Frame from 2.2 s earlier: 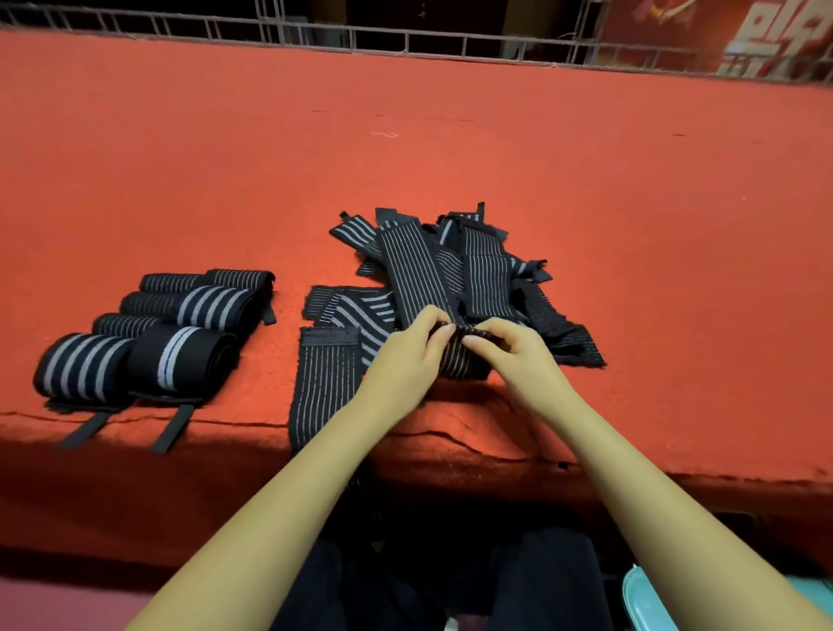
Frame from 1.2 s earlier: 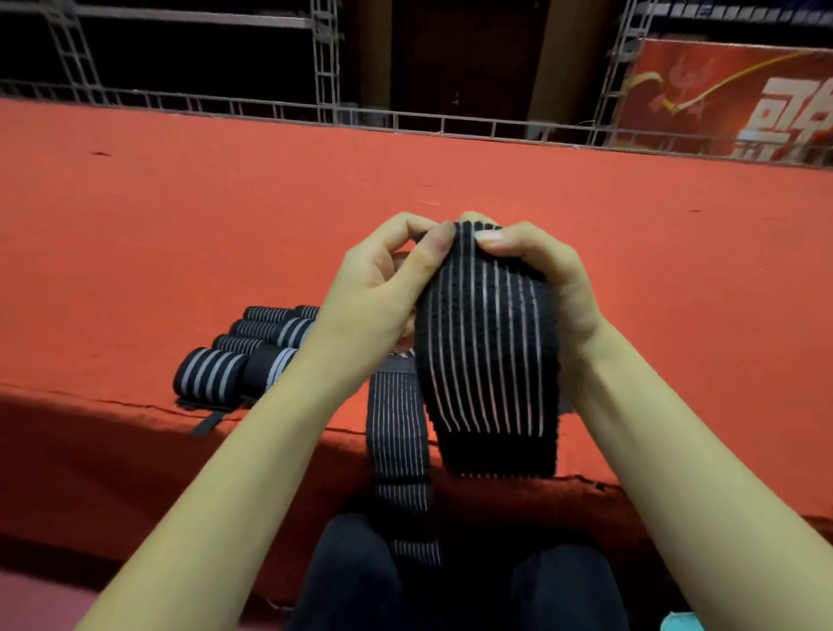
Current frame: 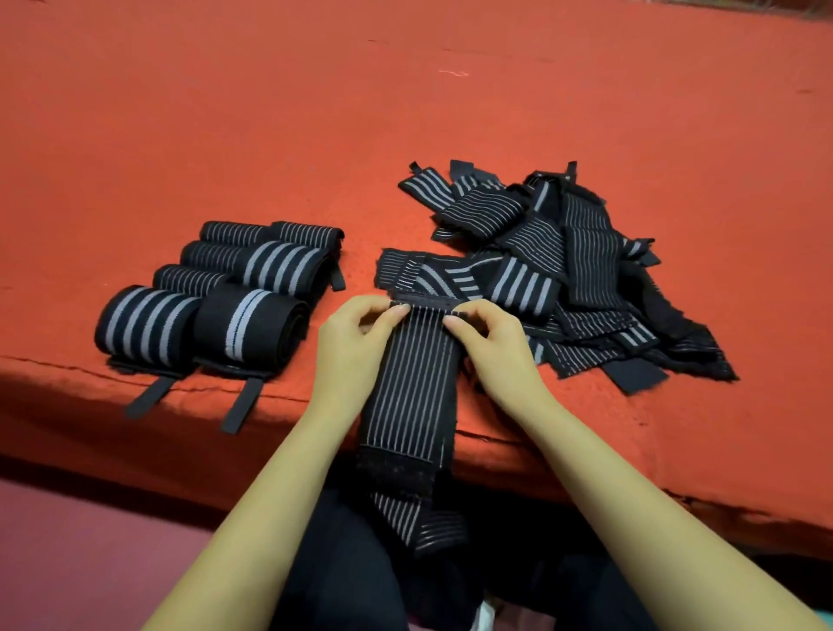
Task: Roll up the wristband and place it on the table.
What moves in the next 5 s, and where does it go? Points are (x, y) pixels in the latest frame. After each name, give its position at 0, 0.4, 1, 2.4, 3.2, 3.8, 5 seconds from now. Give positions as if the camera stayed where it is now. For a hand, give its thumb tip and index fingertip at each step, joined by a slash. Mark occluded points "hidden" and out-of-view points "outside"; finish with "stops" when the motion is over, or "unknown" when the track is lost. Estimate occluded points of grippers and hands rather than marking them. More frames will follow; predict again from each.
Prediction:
black pinstriped wristband: (410, 403) (477, 411) (480, 406) (515, 426) (519, 425) (520, 423) (522, 415)
left hand: (401, 307)/(405, 307) (497, 318)/(495, 321) (490, 318)/(484, 304) (514, 340)/(516, 336) (524, 352)/(527, 343) (526, 336)/(521, 357) (525, 338)/(530, 347)
right hand: (446, 316)/(446, 324) (534, 339)/(537, 345) (535, 333)/(552, 327) (531, 345)/(528, 350) (540, 349)/(540, 340) (541, 353)/(539, 344) (538, 357)/(541, 344)

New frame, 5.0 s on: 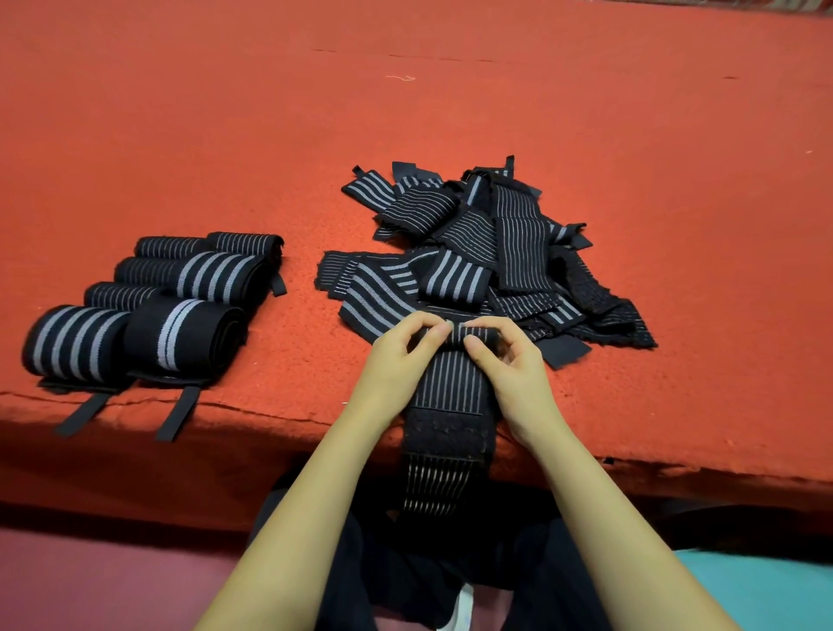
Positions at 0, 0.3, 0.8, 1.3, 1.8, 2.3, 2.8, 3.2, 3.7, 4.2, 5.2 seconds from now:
black pinstriped wristband: (452, 397) (453, 393) (450, 391) (449, 390) (450, 388) (449, 391) (448, 391) (450, 390) (448, 384) (447, 376) (455, 377)
left hand: (448, 324)/(455, 331) (447, 334)/(450, 323) (446, 335)/(452, 319) (447, 334)/(454, 325) (445, 332)/(452, 326) (449, 328)/(450, 331) (445, 324)/(448, 328) (453, 323)/(453, 336) (448, 323)/(450, 331) (442, 307)/(445, 313) (465, 340)/(452, 325)

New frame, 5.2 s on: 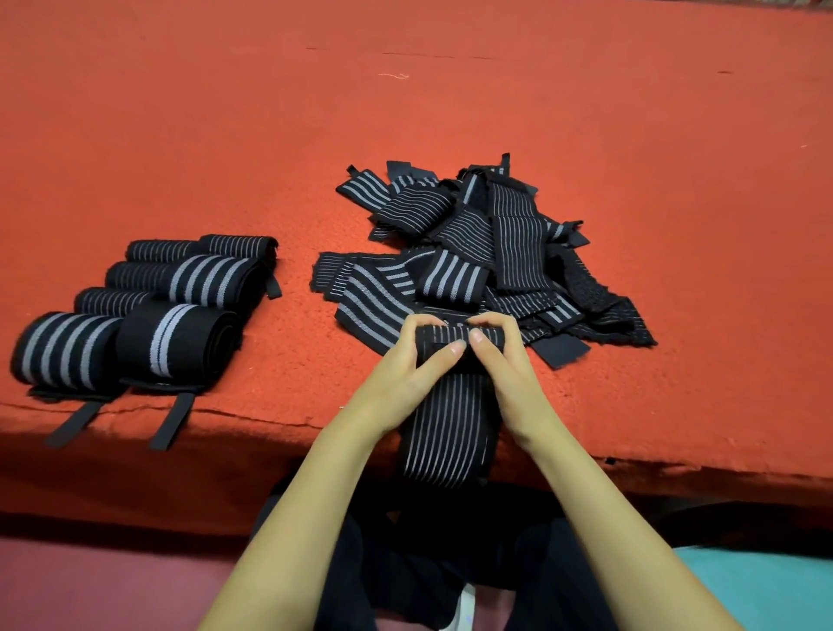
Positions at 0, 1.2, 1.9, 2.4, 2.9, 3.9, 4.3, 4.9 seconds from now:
black pinstriped wristband: (454, 380) (450, 372) (443, 365) (447, 360) (448, 357) (389, 313) (279, 240) (303, 241)
pile of black striped wristbands: (480, 261) (480, 261) (480, 261) (480, 261) (480, 261) (480, 261) (482, 259) (505, 260)
left hand: (464, 342)/(450, 327) (444, 319)/(441, 321) (437, 335)/(437, 321) (446, 337)/(445, 327) (445, 329)/(442, 326) (387, 338)/(382, 292) (273, 263)/(262, 229) (299, 260)/(290, 229)
right hand: (467, 336)/(464, 323) (466, 328)/(467, 327) (457, 333)/(459, 321) (468, 337)/(462, 323) (470, 340)/(463, 328) (401, 324)/(398, 291) (310, 309)/(331, 242) (385, 296)/(414, 303)

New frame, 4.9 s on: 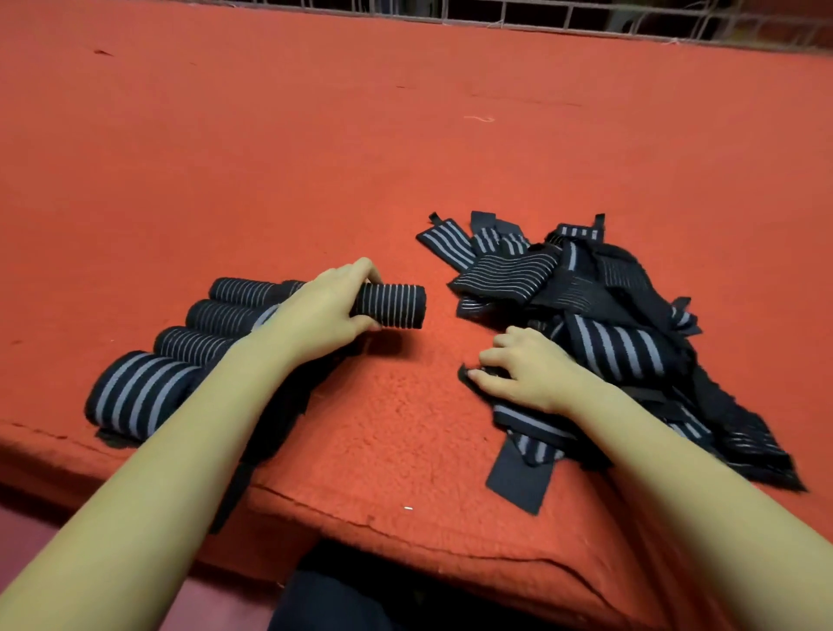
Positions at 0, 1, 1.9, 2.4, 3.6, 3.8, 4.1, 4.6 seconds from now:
black pinstriped wristband: (389, 306) (411, 307) (386, 316) (378, 314) (389, 318) stops
black pinstriped wristband: hidden hidden hidden hidden (533, 286) (534, 287) (575, 320) (587, 334)
left hand: (380, 322)/(376, 288) (402, 327)/(410, 292) (370, 317)/(382, 294) (361, 312)/(370, 288) (624, 335)/(602, 302) (620, 315)/(607, 308) (715, 370)/(713, 364) (680, 390)/(672, 380)
right hand: (466, 373)/(494, 380) (411, 324)/(417, 302) (400, 337)/(405, 302) (392, 329)/(396, 294) (631, 361)/(639, 332) (629, 366)/(657, 324) (674, 395)/(703, 310) (665, 386)/(669, 372)

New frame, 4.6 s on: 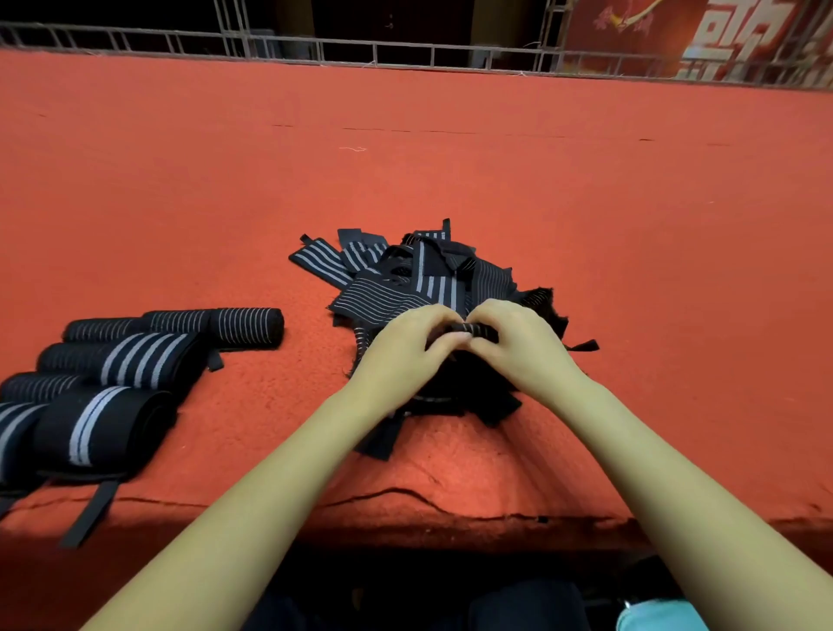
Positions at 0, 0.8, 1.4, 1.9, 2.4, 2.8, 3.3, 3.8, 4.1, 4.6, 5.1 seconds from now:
black pinstriped wristband: (397, 307) (394, 317) (376, 325) outside (377, 475) (385, 491) (365, 483) (366, 475) stops
black pinstriped wristband with velcro patch: hidden hidden hidden hidden (488, 300) (488, 300) (488, 300) (488, 300) (483, 304) (450, 317) (460, 353)
left hand: (463, 334)/(462, 329) (459, 366)/(454, 333) (326, 209)/(300, 194) (233, 149)/(255, 56) (363, 401)/(371, 391) (379, 414)/(376, 399) (337, 396)/(333, 387) (406, 321)/(404, 310) (471, 335)/(455, 312) (450, 313)/(426, 297) (450, 315)/(430, 350)
right hand: (462, 336)/(466, 326) (455, 300)/(456, 290) (395, 262)/(382, 241) (310, 230)/(308, 133) (404, 427)/(400, 404) (421, 423)/(409, 395) (360, 404)/(364, 365) (486, 324)/(479, 298) (489, 327)/(489, 323) (492, 367)/(504, 377) (465, 294)/(475, 280)

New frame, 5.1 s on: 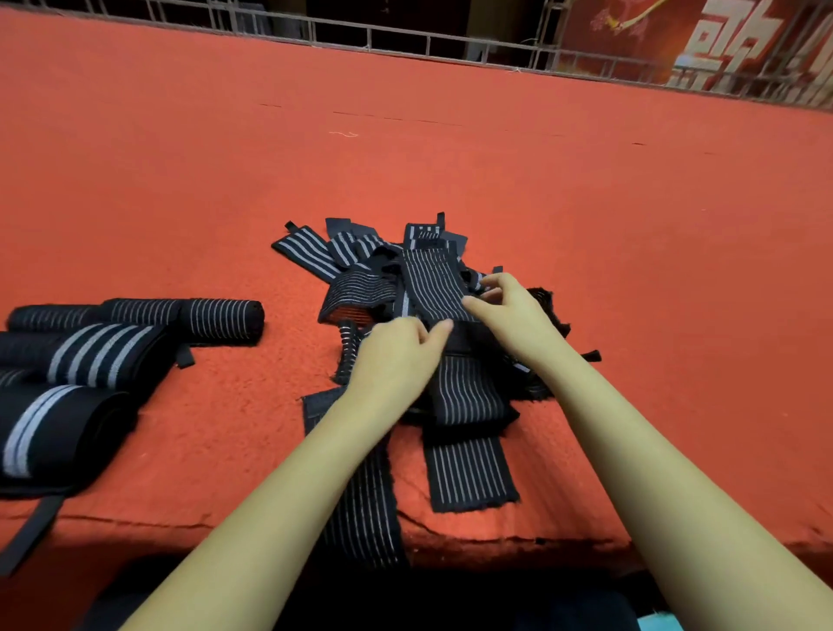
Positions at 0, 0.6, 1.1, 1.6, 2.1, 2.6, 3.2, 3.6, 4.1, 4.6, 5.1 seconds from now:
black pinstriped wristband: (364, 501) (364, 501) (364, 501) (364, 501) (364, 501) (364, 501) (364, 501) (364, 501) (364, 501) (364, 501) (335, 413)
black pinstriped wristband with velcro patch: (456, 358) (451, 355) (466, 363) (456, 391) (458, 387) (485, 406) outside (347, 539) (351, 513) (345, 498) (347, 503)
left hand: (448, 317)/(425, 355) (424, 279)/(402, 261) (441, 278)/(423, 280) (418, 262)/(416, 290) (422, 258)/(425, 260) (454, 292)/(453, 300) (282, 390)/(296, 403) (312, 439)/(301, 443) (316, 404)/(310, 412) (313, 415)/(310, 419) (313, 413)/(305, 417)
right hand: (464, 296)/(474, 281) (454, 313)/(463, 271) (472, 290)/(493, 266) (452, 298)/(454, 294) (471, 312)/(479, 314) (513, 318)/(503, 316) (372, 436)/(343, 397) (356, 437)/(368, 446) (356, 407)/(365, 411) (362, 420)/(357, 422) (363, 420)/(367, 404)

